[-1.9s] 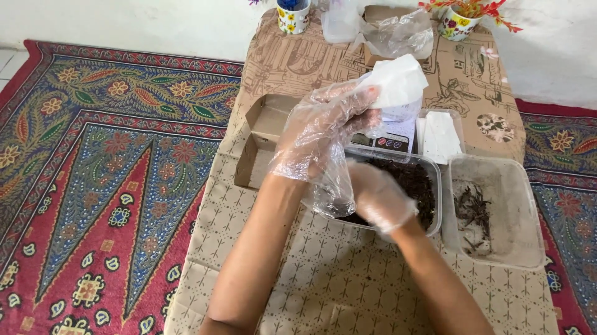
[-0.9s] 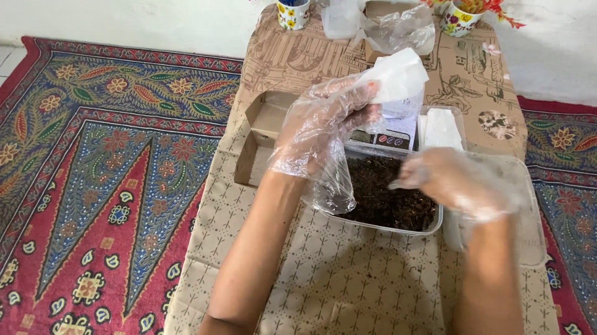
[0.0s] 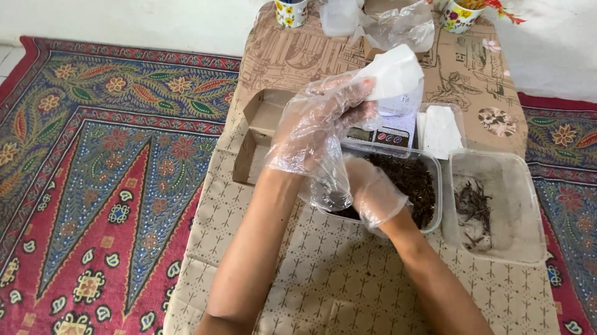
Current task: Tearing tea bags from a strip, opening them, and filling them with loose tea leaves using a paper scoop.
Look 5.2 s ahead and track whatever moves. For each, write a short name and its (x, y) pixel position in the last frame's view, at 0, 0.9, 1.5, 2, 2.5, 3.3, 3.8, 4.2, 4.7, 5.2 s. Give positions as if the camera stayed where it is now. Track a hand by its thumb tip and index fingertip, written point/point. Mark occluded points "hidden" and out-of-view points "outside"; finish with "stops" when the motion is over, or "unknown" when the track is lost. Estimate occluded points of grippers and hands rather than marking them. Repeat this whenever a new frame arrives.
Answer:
white tea bag: (392, 76) (393, 77) (393, 76) (396, 74) (395, 74) (397, 77) (395, 80) (393, 84) (389, 139) (391, 156)
left hand: (367, 90)/(367, 81) (369, 102)/(369, 86) (368, 90)/(371, 81) (369, 89)/(372, 81) (371, 90)/(375, 82) (372, 91)/(373, 82) (356, 112)/(368, 86) (364, 96)/(370, 90) (376, 144)/(382, 140) (381, 159)/(381, 157)
right hand: (353, 189)/(347, 171) (370, 185)/(351, 164) (434, 189)/(385, 155) (427, 183)/(380, 169) (351, 176)/(349, 166) (329, 179)/(334, 167) (338, 194)/(337, 182) (356, 164)/(352, 158) (440, 149)/(440, 134) (412, 160)/(408, 146)

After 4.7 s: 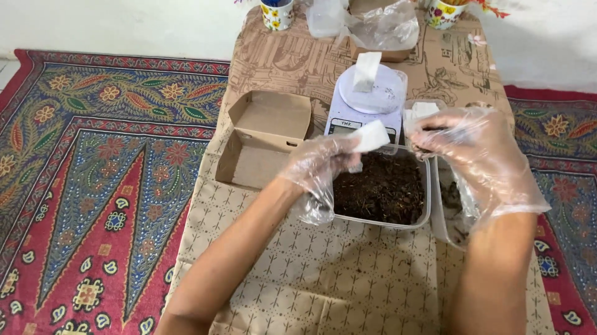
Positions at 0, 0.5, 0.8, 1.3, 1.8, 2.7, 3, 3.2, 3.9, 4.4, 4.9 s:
white tea bag: (369, 137) (374, 154) (374, 153) (376, 156) (373, 154) (347, 130) (345, 128) (345, 128) (366, 149) (366, 151) (371, 149)
left hand: (356, 142)/(364, 138) (363, 156)/(364, 154) (363, 157)/(364, 155) (364, 158)/(365, 157) (360, 154)/(361, 153) (331, 136)/(329, 138) (334, 133)/(332, 135) (331, 133)/(330, 136) (352, 147)/(353, 149) (353, 148)/(355, 150) (351, 148)/(348, 147)
right hand: (417, 144)/(417, 129) (393, 157)/(388, 143) (401, 160)/(393, 149) (406, 168)/(400, 157) (403, 162)/(399, 147) (347, 180)/(340, 175) (329, 181)/(324, 177) (336, 174)/(330, 172) (388, 154)/(385, 140) (409, 158)/(392, 147) (416, 158)/(391, 141)

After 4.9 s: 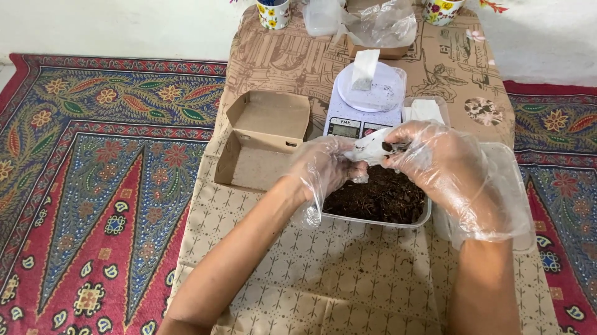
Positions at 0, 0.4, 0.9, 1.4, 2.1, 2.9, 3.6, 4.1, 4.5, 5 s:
white tea bag: (372, 147) (386, 147) (391, 151) (379, 155) (375, 154) (372, 142) (382, 127) (383, 125) (371, 132) (368, 122)
left hand: (352, 146)/(348, 145) (365, 155)/(371, 153) (368, 163)/(375, 160) (369, 149)/(371, 154) (367, 148)/(369, 147) (370, 151)/(362, 143) (363, 142)/(355, 146) (352, 141)/(349, 145) (356, 137)/(351, 144) (353, 129)/(352, 118)
right hand: (419, 156)/(392, 138) (413, 156)/(407, 136) (413, 153)/(405, 141) (437, 142)/(400, 138) (447, 167)/(404, 130) (388, 153)/(399, 130) (414, 136)/(402, 116) (403, 133)/(402, 120) (380, 132)/(377, 124) (383, 128)/(384, 118)

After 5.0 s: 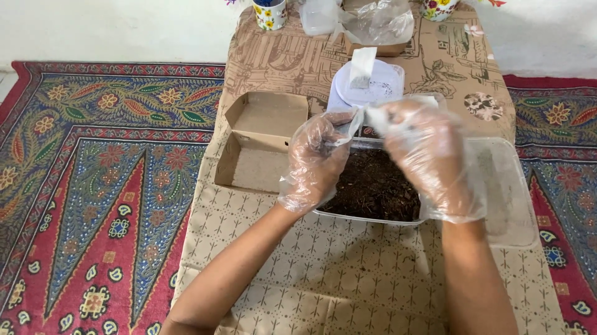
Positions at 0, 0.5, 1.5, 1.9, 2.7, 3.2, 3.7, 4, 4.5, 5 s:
white tea bag: (366, 120) (366, 130) (367, 122) (372, 123) (357, 136) (350, 137) (353, 135) (357, 142) (373, 145) (414, 143)
left hand: (351, 128)/(350, 117) (355, 130)/(353, 121) (365, 133)/(360, 129) (369, 143)/(369, 115) (362, 149)/(358, 137) (361, 144)/(354, 131) (362, 144)/(358, 123) (358, 146)/(355, 136) (365, 152)/(361, 150) (361, 155)/(363, 156)
right hand: (381, 126)/(382, 116) (382, 130)/(385, 131) (375, 130)/(381, 121) (381, 131)/(389, 110) (378, 136)/(372, 128) (388, 140)/(381, 134) (369, 143)/(363, 137) (366, 149)/(364, 139) (370, 125)/(358, 134) (415, 132)/(411, 129)

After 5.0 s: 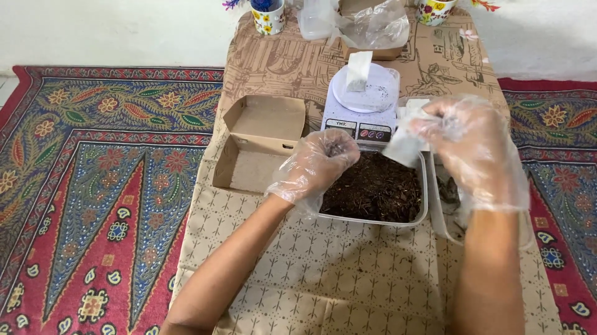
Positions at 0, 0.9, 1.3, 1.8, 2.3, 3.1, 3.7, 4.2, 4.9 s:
white tea bag: (407, 142) (370, 150) (368, 145) (381, 147) (368, 153) (370, 149) (374, 149) (384, 129) (376, 71)
left hand: (356, 155)/(358, 156) (363, 167)/(373, 151) (375, 164)/(373, 154) (375, 184)/(373, 120) (358, 169)/(375, 158) (381, 175)/(364, 161) (383, 178)/(386, 139) (358, 174)/(371, 172) (331, 93)/(336, 82)
right hand: (407, 131)/(404, 128) (367, 153)/(361, 149) (370, 160)/(373, 128) (423, 125)/(403, 125) (433, 152)/(394, 131) (389, 133)/(382, 124) (497, 194)/(395, 123) (412, 125)/(399, 110) (385, 55)/(382, 60)

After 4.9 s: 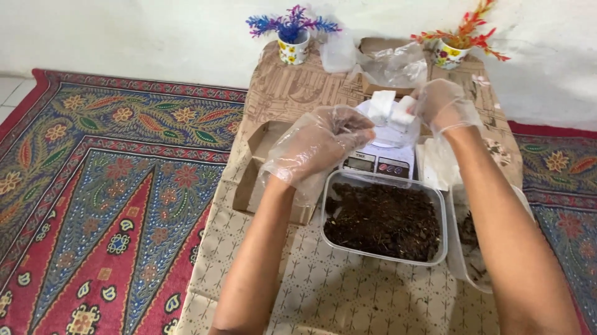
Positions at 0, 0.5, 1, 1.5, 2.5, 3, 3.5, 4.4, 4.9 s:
white tea bag: (380, 107) (381, 108) (387, 108) (399, 122) (435, 123) (450, 123) (452, 121) (425, 129) (433, 144)
white tea bag: hidden hidden hidden hidden (418, 129) (401, 120) (416, 118) (416, 135) (425, 149)
left hand: (373, 136)/(375, 125) (374, 134)/(375, 125) (372, 143)/(362, 101) (400, 146)/(395, 137) (421, 144)/(416, 134) (428, 131)/(405, 122) (428, 140)/(407, 129) (426, 137)/(410, 126) (434, 140)/(420, 129)
right hand: (408, 98)/(405, 101) (385, 104)/(405, 89) (405, 104)/(399, 97) (427, 136)/(430, 112) (423, 145)/(430, 151) (433, 138)/(440, 138) (429, 143)/(443, 128) (426, 135)/(433, 129) (442, 135)/(455, 135)

